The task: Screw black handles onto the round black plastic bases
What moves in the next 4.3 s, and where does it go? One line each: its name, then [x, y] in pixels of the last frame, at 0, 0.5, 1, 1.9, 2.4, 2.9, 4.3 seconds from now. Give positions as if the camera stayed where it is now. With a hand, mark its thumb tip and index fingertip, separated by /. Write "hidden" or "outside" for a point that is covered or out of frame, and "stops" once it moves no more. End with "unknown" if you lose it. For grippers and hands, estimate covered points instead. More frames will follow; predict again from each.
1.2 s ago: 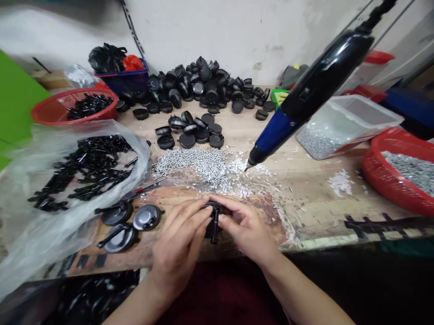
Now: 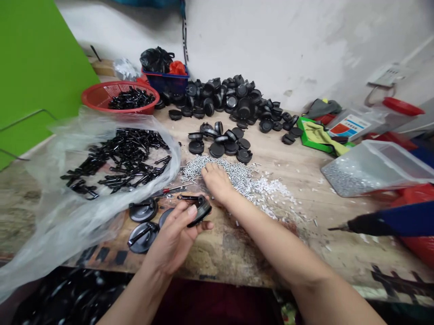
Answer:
blue and black electric screwdriver: [417, 219] [417, 219] [417, 219] [417, 219] [422, 191] outside [432, 292]
round black base with handle: [198, 212] [200, 214] [203, 216] [241, 234] [237, 237] [233, 236] [234, 246]
left hand: [197, 206]/[202, 199] [197, 210]/[201, 203] [202, 215]/[204, 202] [249, 236]/[243, 226] [253, 240]/[244, 229] [252, 236]/[241, 228] [255, 249]/[243, 241]
right hand: [207, 174]/[203, 175] [204, 173]/[200, 175] [214, 198]/[212, 197] [291, 246]/[296, 221] [325, 202]/[368, 173] [303, 268]/[321, 251] [302, 248]/[352, 227]

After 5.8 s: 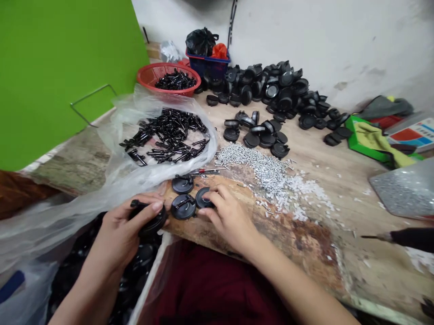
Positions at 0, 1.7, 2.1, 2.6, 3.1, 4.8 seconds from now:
round black plastic base: [231, 135] [231, 135] [233, 132] [230, 132] [241, 169] [234, 217]
round black plastic base: [252, 140] [252, 140] [252, 138] [248, 130] [270, 189] hidden
left hand: [163, 205]/[159, 207] [213, 202]/[220, 195] [240, 134]/[238, 129] [238, 137]/[236, 126] [258, 183]/[259, 160] [167, 160]/[163, 141]
right hand: [200, 211]/[200, 202] [243, 175]/[235, 175] [258, 139]/[262, 134] [252, 131]/[255, 128] [281, 183]/[283, 172] [181, 156]/[182, 144]

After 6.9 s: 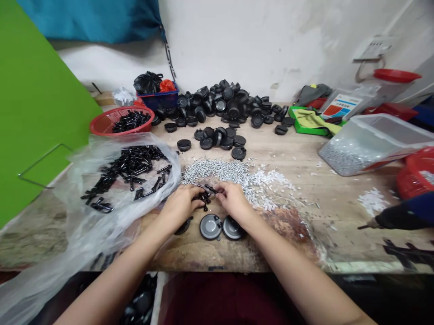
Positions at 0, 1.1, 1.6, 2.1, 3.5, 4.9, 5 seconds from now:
round black plastic base: [233, 227] [233, 227] [233, 227] [233, 227] [237, 226] [242, 235] [243, 238]
black plastic handle: hidden [225, 200] [225, 199] [231, 199] [246, 223] stops
left hand: [204, 199]/[207, 191] [233, 202]/[231, 197] [232, 202]/[230, 197] [235, 204]/[234, 197] [243, 229]/[244, 223] [239, 232]/[244, 222] [239, 234]/[244, 224]
right hand: [220, 195]/[214, 193] [252, 201]/[247, 203] [244, 199]/[243, 204] [239, 200]/[245, 199] [244, 226]/[240, 219] [239, 258]/[245, 216] [242, 260]/[245, 218]

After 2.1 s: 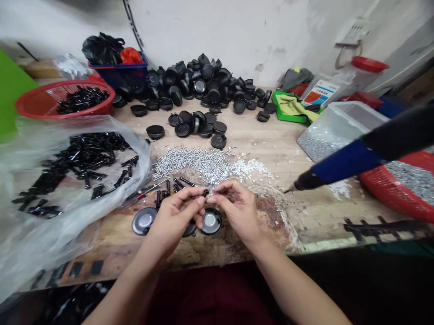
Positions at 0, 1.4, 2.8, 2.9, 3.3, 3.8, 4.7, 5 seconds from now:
round black plastic base: [211, 220] [213, 220] [215, 232] [216, 235] [217, 239] [215, 235] [214, 241] [213, 242]
black plastic handle: [203, 194] [222, 217] [213, 220] [214, 222] [214, 226] [212, 221] [212, 228] [212, 229]
left hand: [206, 200]/[206, 192] [218, 223]/[219, 217] [209, 231]/[215, 219] [209, 233]/[215, 222] [206, 232]/[215, 225] [207, 230]/[214, 221] [206, 235]/[209, 233] [206, 235]/[209, 235]
right hand: [211, 196]/[216, 194] [220, 220]/[214, 214] [208, 260]/[216, 213] [210, 262]/[215, 215] [214, 264]/[213, 220] [209, 257]/[212, 216] [211, 267]/[209, 222] [209, 268]/[209, 225]

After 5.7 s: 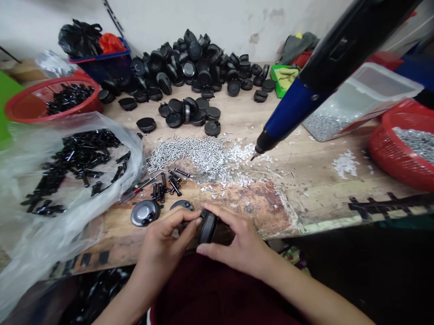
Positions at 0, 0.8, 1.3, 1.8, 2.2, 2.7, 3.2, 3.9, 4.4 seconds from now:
round black plastic base: [207, 227] [225, 196] [226, 202] [219, 204] [220, 201] [224, 202] [227, 205] [225, 207] [220, 204]
black plastic handle: [203, 214] [225, 195] [226, 203] [219, 206] [224, 205] [226, 212] [229, 216] [230, 214] [222, 204]
left hand: [197, 224]/[201, 219] [203, 175]/[202, 179] [196, 169]/[199, 170] [197, 169]/[198, 173] [199, 171]/[197, 174] [215, 197]/[221, 195] [216, 205]/[223, 202] [217, 209]/[225, 202] [229, 232]/[221, 190]
right hand: [200, 252]/[201, 207] [231, 205]/[231, 185] [236, 204]/[233, 189] [229, 204]/[225, 190] [231, 201]/[229, 187] [233, 202]/[231, 187] [235, 205]/[232, 189] [232, 206]/[230, 191] [226, 202]/[226, 188]

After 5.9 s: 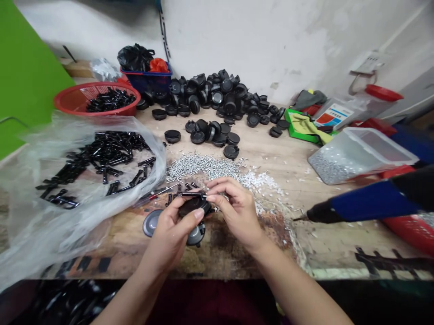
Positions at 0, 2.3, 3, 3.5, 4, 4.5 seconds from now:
blue and black electric screwdriver: [403, 194] hidden outside [382, 167] stops
round black plastic base: [194, 209] [232, 248] [229, 247] [228, 267] [131, 259] hidden
black plastic handle: [193, 194] [235, 236] [231, 235] [229, 253] [126, 252] hidden
left hand: [202, 209]/[200, 193] [251, 249]/[241, 246] [248, 252]/[240, 242] [237, 272]/[241, 247] [155, 258]/[144, 232] [152, 219]/[154, 205]

